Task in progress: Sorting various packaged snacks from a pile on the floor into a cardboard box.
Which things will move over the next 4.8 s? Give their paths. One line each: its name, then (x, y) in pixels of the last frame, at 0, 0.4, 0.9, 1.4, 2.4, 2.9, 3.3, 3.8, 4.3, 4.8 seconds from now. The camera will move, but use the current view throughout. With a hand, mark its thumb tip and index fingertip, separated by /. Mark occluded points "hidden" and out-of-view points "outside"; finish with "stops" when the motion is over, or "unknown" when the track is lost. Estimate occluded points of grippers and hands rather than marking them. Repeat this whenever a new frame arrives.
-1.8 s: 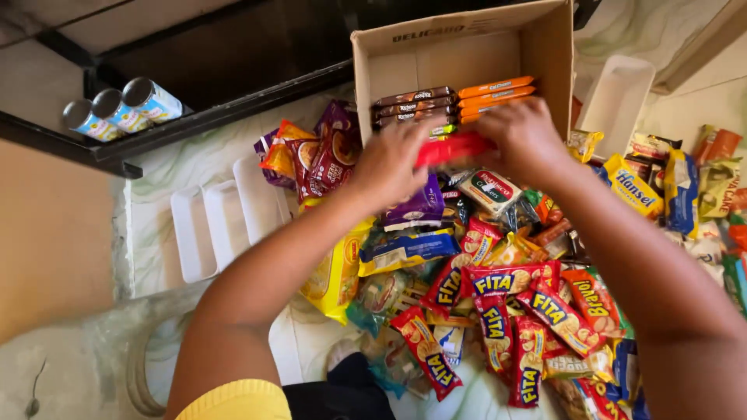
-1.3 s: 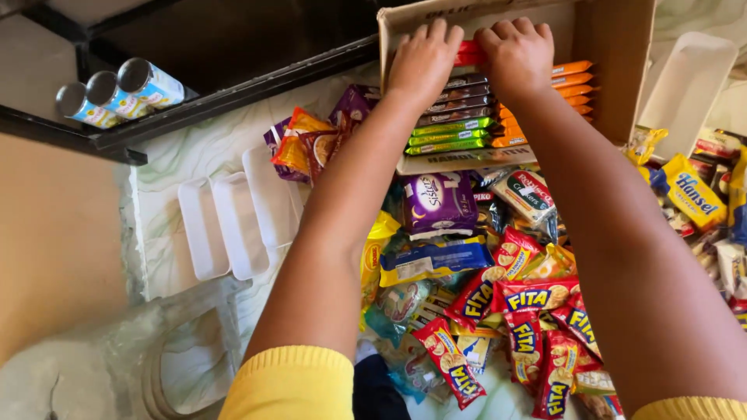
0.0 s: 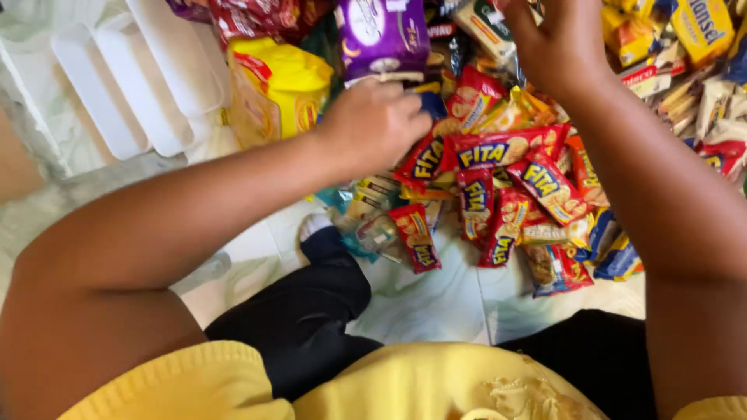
stack of red Fita cracker packs: (493, 150) (465, 143) (459, 122) (468, 31) outside outside outside outside hidden hidden
red Fita cracker pack: (416, 237) (416, 237) (416, 237) (416, 237) (416, 237) (416, 237) (416, 237) (416, 237) (416, 237) (420, 254)
red Fita cracker pack: (475, 204) (475, 204) (475, 204) (475, 204) (475, 204) (475, 204) (475, 204) (475, 204) (475, 204) (472, 220)
left hand: (412, 128)/(413, 119) (419, 163)/(409, 123) (436, 120)/(440, 99) (456, 50)/outside outside outside outside outside (423, 38)/(426, 31) (407, 245)/(430, 243)
right hand: (511, 15)/(519, 5) (478, 159)/(480, 122) (487, 148)/(487, 128) (482, 65)/(491, 20) unknown

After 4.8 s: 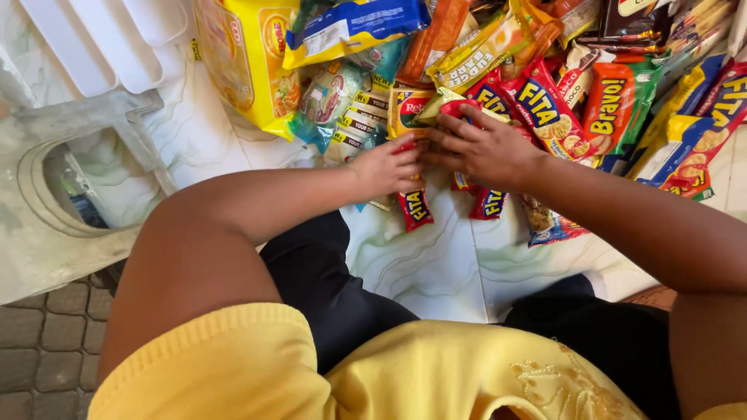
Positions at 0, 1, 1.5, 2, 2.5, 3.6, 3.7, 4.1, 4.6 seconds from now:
red Fita cracker pack: (411, 192) outside outside outside outside outside outside outside outside
red Fita cracker pack: (462, 146) outside outside outside outside outside outside outside outside
left hand: (399, 184)/(422, 182) outside outside outside outside outside outside outside outside
right hand: (459, 168)/(430, 145) outside outside outside outside outside outside outside outside

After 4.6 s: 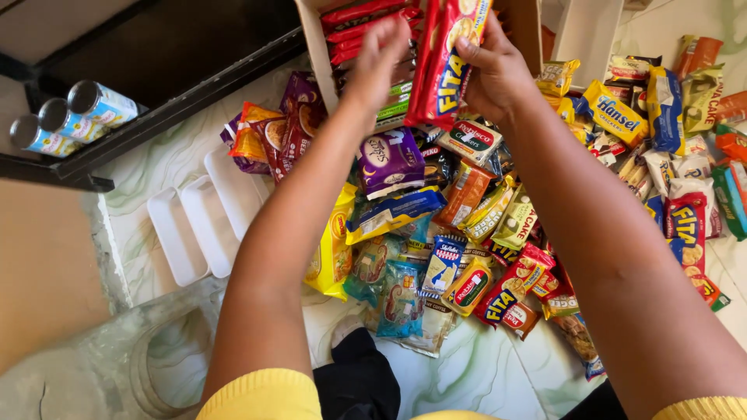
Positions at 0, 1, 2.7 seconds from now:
cardboard box: (420, 49) (420, 49) (483, 119)
red Fita cracker pack: (428, 61) (422, 95) (456, 140)
red Fita cracker pack: (455, 61) (431, 106) (461, 165)
left hand: (402, 24)/(400, 21) (346, 91)/(308, 56) (336, 172)/(334, 143)
right hand: (454, 43)/outside (464, 104)/(445, 74) (494, 156)/(488, 138)

